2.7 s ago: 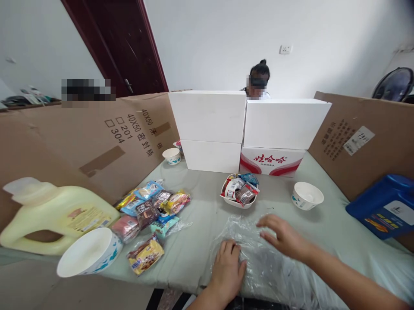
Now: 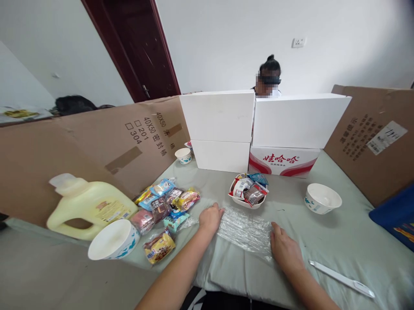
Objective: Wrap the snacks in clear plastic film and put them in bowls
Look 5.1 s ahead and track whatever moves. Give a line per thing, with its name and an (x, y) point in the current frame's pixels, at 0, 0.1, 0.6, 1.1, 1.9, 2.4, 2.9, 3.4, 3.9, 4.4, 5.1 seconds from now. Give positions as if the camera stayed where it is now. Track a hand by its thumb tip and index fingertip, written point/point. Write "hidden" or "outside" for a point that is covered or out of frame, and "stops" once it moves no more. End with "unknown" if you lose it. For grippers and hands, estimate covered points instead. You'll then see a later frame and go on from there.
clear plastic film sheet: (245, 231) (247, 233) (245, 234) (253, 245) (252, 242) (260, 253) (263, 270) (256, 241) (253, 239) (254, 249) (256, 248)
left hand: (221, 208)/(216, 210) (222, 208)/(220, 209) (234, 232)/(232, 213) (217, 256)/(222, 258) (224, 223)/(222, 222) (256, 248)/(253, 236) (267, 290)/(272, 265) (251, 274)/(264, 258) (246, 234)/(249, 232) (244, 239)/(255, 232) (248, 273)/(253, 277)
right hand: (276, 234)/(272, 224) (276, 232)/(275, 224) (254, 245)/(257, 223) (288, 285)/(279, 276) (284, 244)/(285, 249) (285, 264)/(287, 270) outside/(272, 309) (253, 230)/(251, 223) (258, 240)/(255, 226) (260, 287)/(251, 261) (262, 302)/(259, 256)

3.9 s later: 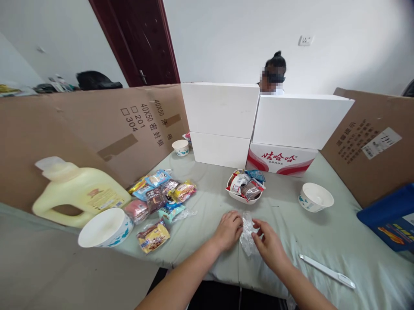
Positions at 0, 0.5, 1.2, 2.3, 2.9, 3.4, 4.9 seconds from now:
clear plastic film sheet: (248, 232) (249, 242) (250, 242) (250, 237) (246, 240) (246, 264) hidden
clear plastic film wrapper: (184, 191) (184, 191) (184, 191) (184, 191) (184, 191) (184, 191) (213, 192)
red and yellow snack packets: (184, 191) (184, 191) (184, 191) (184, 191) (184, 191) (184, 191) (212, 192)
left hand: (241, 227)/(245, 226) (239, 232)/(250, 226) (242, 264)/(246, 268) (248, 232)/(246, 225) (243, 227)/(243, 229) (237, 236)/(241, 238) (213, 202)/(212, 195)
right hand: (253, 234)/(250, 221) (252, 277)/(245, 253) (253, 291)/(253, 248) (259, 236)/(256, 228) (242, 257)/(244, 229) (250, 280)/(239, 264) (270, 260)/(268, 253)

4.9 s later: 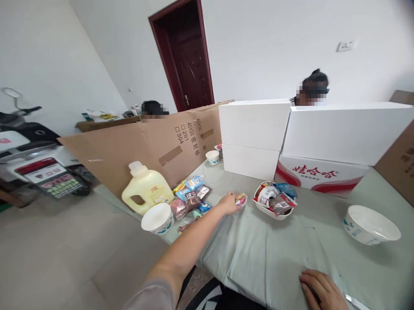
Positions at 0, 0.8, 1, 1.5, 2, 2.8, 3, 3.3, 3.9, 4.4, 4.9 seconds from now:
clear plastic film wrapper: (240, 200) (275, 248) (273, 248) (278, 250) (291, 262) (284, 251) (285, 261) (289, 276) (280, 273) (273, 257) (273, 262)
red and yellow snack packets: (240, 200) (277, 247) (276, 247) (277, 247) (288, 252) (288, 252) (288, 252) (288, 252) (279, 234) (288, 194) (287, 197)
white utility knife: (358, 303) (336, 281) (348, 289) outside outside stops
left hand: (240, 210)/(239, 203) (269, 259)/(275, 251) (269, 259)/(273, 249) (274, 250)/(275, 237) (239, 233)/(238, 233) (264, 244)/(269, 246) (256, 269)/(257, 275) (273, 268)/(280, 268) (276, 231)/(279, 216) (293, 201)/(296, 195) (296, 203)/(295, 192)
right hand: (302, 286)/(300, 278) (342, 288)/(334, 280) (289, 256)/(282, 250) (343, 287)/(343, 276) (326, 270)/(327, 259) (303, 262)/(300, 248) (313, 299)/(311, 302) (315, 277)/(306, 275) (304, 261)/(296, 248) stops

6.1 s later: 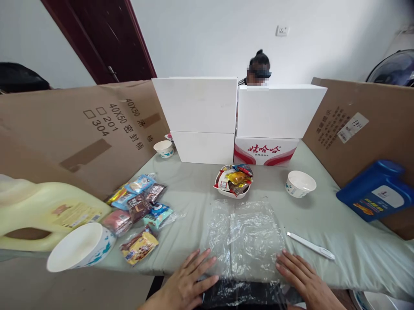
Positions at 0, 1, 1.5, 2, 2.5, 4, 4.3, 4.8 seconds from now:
clear plastic film wrapper: (243, 241) (242, 244) (241, 242) (243, 250) (244, 237) (264, 250) (261, 242) (260, 244)
left hand: (202, 295)/(219, 279) (212, 225)/(212, 218) (226, 255)/(226, 227) (201, 267)/(208, 269) (212, 226)/(213, 226) (260, 265)/(271, 251) (260, 267)/(254, 231) (254, 235)/(255, 235)
right hand: (287, 297)/(274, 265) (275, 238)/(276, 227) (259, 257)/(259, 228) (286, 279)/(278, 273) (277, 233)/(276, 230) (281, 290)/(271, 294) (257, 225)/(255, 222) (258, 225)/(255, 217)

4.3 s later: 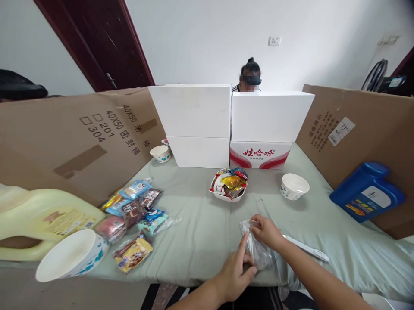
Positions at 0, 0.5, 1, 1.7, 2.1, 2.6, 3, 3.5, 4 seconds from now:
clear plastic film wrapper: (256, 245) (255, 247) (254, 243) (254, 245) (248, 238) (245, 239) (243, 244) (291, 177) (294, 184)
left hand: (254, 271)/(248, 234) (249, 238)/(250, 238) (248, 240)/(257, 231) (250, 252)/(258, 228) (241, 239)/(251, 224) (241, 239)/(248, 230) (236, 234)/(245, 232) (236, 236)/(246, 234) (236, 238)/(245, 233)
right hand: (252, 228)/(250, 225) (253, 228)/(250, 221) (261, 275)/(252, 256) (261, 267)/(253, 268) (254, 232)/(253, 235) (246, 249)/(245, 227) (246, 265)/(240, 242) (293, 181)/(289, 176) (247, 200)/(244, 192)

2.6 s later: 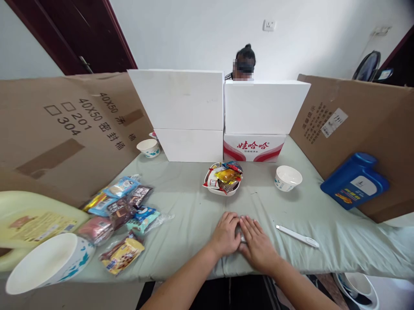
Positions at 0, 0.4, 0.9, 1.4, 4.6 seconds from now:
clear plastic film wrapper: (240, 232) (238, 237) (286, 170) (288, 176) hidden
small white paper bowl with blue pattern: (149, 148) (149, 148) (149, 148) (149, 148) (139, 150)
left hand: (237, 233)/(243, 224) (232, 228)/(240, 226) (231, 230)/(241, 227) (231, 231)/(240, 227) (160, 152)/(156, 150)
right hand: (241, 242)/(240, 220) (241, 256)/(235, 236) (287, 173)/(284, 169) (242, 194)/(239, 186) unknown

